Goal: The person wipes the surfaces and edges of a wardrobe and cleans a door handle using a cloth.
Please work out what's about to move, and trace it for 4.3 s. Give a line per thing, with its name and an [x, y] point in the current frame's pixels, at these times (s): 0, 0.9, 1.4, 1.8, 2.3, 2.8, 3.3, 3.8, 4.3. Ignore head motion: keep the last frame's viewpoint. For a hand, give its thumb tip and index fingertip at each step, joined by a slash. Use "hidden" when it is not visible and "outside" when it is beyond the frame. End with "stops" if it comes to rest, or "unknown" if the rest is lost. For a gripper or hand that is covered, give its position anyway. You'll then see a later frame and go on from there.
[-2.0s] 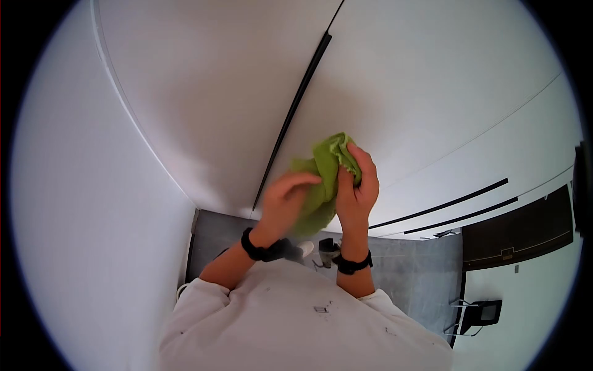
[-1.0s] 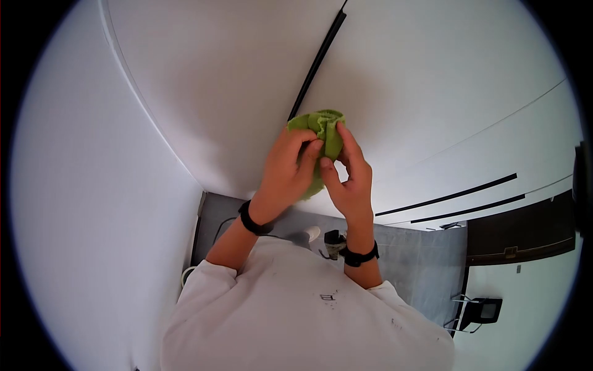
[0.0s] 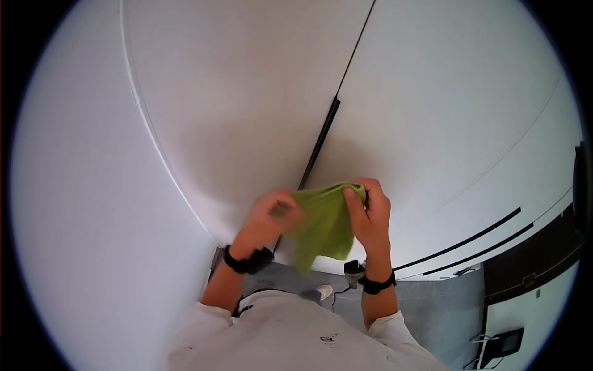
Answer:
green cleaning cloth: [323, 218] [296, 145] [302, 164] [304, 172] [302, 151] [334, 150] [307, 136] [289, 130] [318, 144]
left hand: [295, 210]/[293, 200] [270, 102]/[275, 94] [270, 150]/[278, 135] [268, 163]/[273, 152] [280, 90]/[265, 99] [322, 119]/[324, 111] [279, 107]/[276, 101] [248, 64]/[242, 63] [305, 93]/[300, 88]
right hand: [347, 191]/[351, 182] [334, 114]/[344, 103] [328, 123]/[346, 121] [329, 135]/[338, 129] [354, 97]/[365, 100] [358, 114]/[362, 114] [347, 104]/[350, 101] [341, 83]/[349, 83] [336, 133]/[343, 134]

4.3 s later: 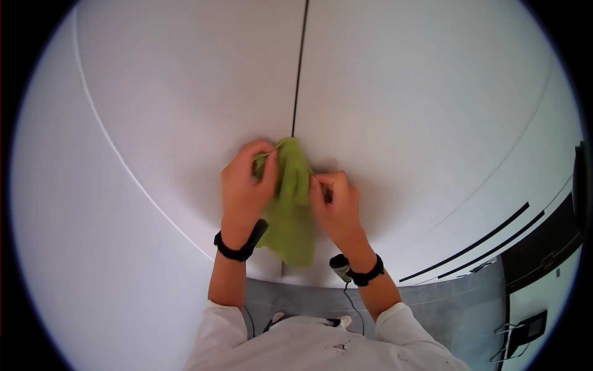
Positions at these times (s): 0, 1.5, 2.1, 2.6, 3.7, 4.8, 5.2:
green cleaning cloth: [290, 199] [289, 251] [363, 233] [470, 231] [531, 204] [545, 182] [543, 172]
left hand: [269, 152]/[264, 148] [252, 220]/[246, 214] [322, 225]/[321, 213] [446, 215]/[443, 206] [509, 243]/[507, 219] [528, 198]/[536, 182] [530, 189]/[535, 172]
right hand: [309, 182]/[316, 182] [276, 205]/[278, 199] [395, 190]/[398, 185] [461, 211]/[479, 198] [532, 203]/[550, 191] [552, 179]/[561, 172] [553, 173]/[561, 165]

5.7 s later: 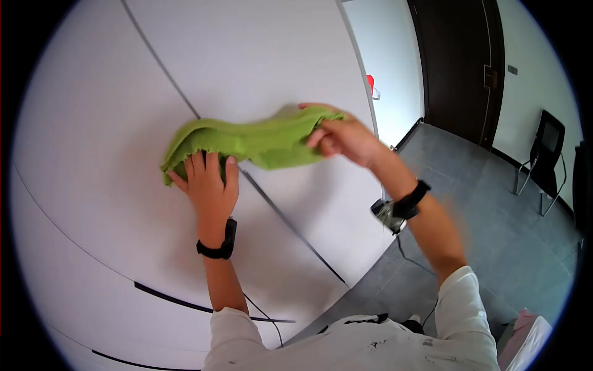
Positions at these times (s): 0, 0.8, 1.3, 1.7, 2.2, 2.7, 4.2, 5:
green cleaning cloth: [255, 142] [343, 111] [346, 153] [352, 160] [351, 166] [352, 165] [146, 304] [128, 368]
left hand: [231, 162]/[214, 147] [344, 119]/[334, 105] [333, 183]/[318, 176] [346, 185]/[333, 183] [356, 197]/[341, 194] [340, 201]/[323, 198] [206, 332]/[203, 330] outside
right hand: [323, 123]/[304, 113] [371, 147]/[375, 122] [373, 152]/[373, 126] [365, 161]/[369, 134] [365, 164]/[367, 136] [370, 162]/[369, 138] [99, 270]/[91, 254] [104, 348]/[86, 330]

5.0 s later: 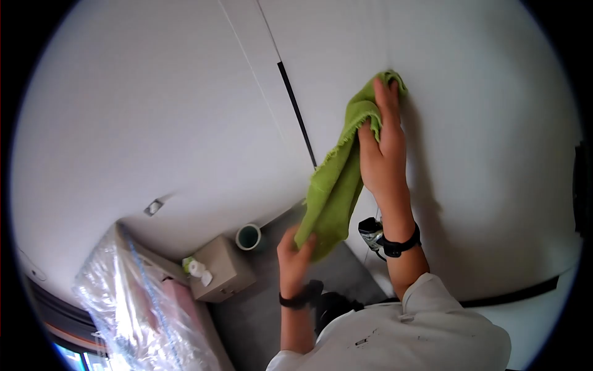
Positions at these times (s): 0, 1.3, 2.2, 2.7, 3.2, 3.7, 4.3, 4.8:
green cleaning cloth: [341, 167] [324, 87] [362, 111] [365, 126] [374, 139] [362, 101] [359, 111] [371, 129]
left hand: [311, 235]/[308, 227] [305, 158]/[308, 156] [349, 89]/[354, 78] [364, 85]/[364, 77] [376, 93]/[373, 85] [366, 63]/[367, 56] [363, 70]/[365, 66] [379, 92]/[385, 82]
right hand: [363, 122]/[378, 81] [295, 64]/[295, 27] [383, 145]/[412, 152] [397, 176]/[424, 187] [414, 189]/[432, 199] [411, 135]/[418, 145] [418, 150]/[421, 155] [416, 145]/[427, 154]

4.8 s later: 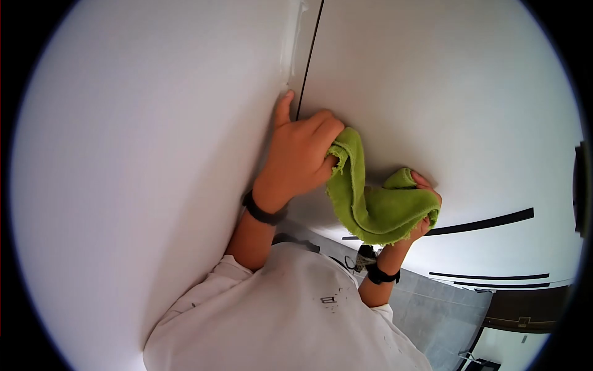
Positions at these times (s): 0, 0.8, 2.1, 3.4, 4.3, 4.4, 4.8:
green cleaning cloth: [371, 209] [338, 196] [332, 201] [332, 198] [378, 191] [374, 194] [380, 185]
left hand: [329, 148]/[336, 134] [306, 138]/[302, 146] [295, 139]/[289, 148] [294, 144]/[295, 142] [269, 119]/[280, 135] [275, 132]/[286, 144] [253, 117]/[273, 128]
right hand: [423, 199]/[416, 186] [418, 196]/[415, 188] [417, 201]/[413, 190] [418, 198]/[414, 187] [521, 185]/[530, 149] [492, 196]/[503, 151] [519, 197]/[525, 145]

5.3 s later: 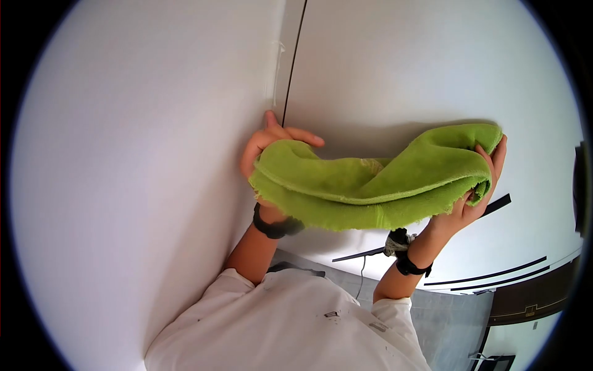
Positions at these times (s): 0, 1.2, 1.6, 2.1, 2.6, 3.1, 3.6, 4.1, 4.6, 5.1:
green cleaning cloth: [375, 185] [380, 190] [384, 188] [408, 218] [428, 232] [431, 225] [430, 195] [407, 192] [406, 204] [411, 203]
left hand: [278, 139]/[289, 155] [298, 142]/[299, 158] [302, 142]/[298, 153] [324, 177]/[307, 176] [347, 195]/[335, 194] [356, 192]/[343, 191] [338, 181]/[323, 175] [313, 178]/[309, 174] [328, 176]/[326, 162] [309, 192]/[312, 179]
right hand: [478, 177]/[479, 142] [467, 177]/[471, 150] [464, 177]/[468, 150] [476, 191]/[503, 165] [494, 205]/[506, 154] [494, 204]/[502, 154] [492, 186]/[523, 184] [488, 177]/[499, 176] [481, 193]/[493, 195] [484, 196]/[495, 198]

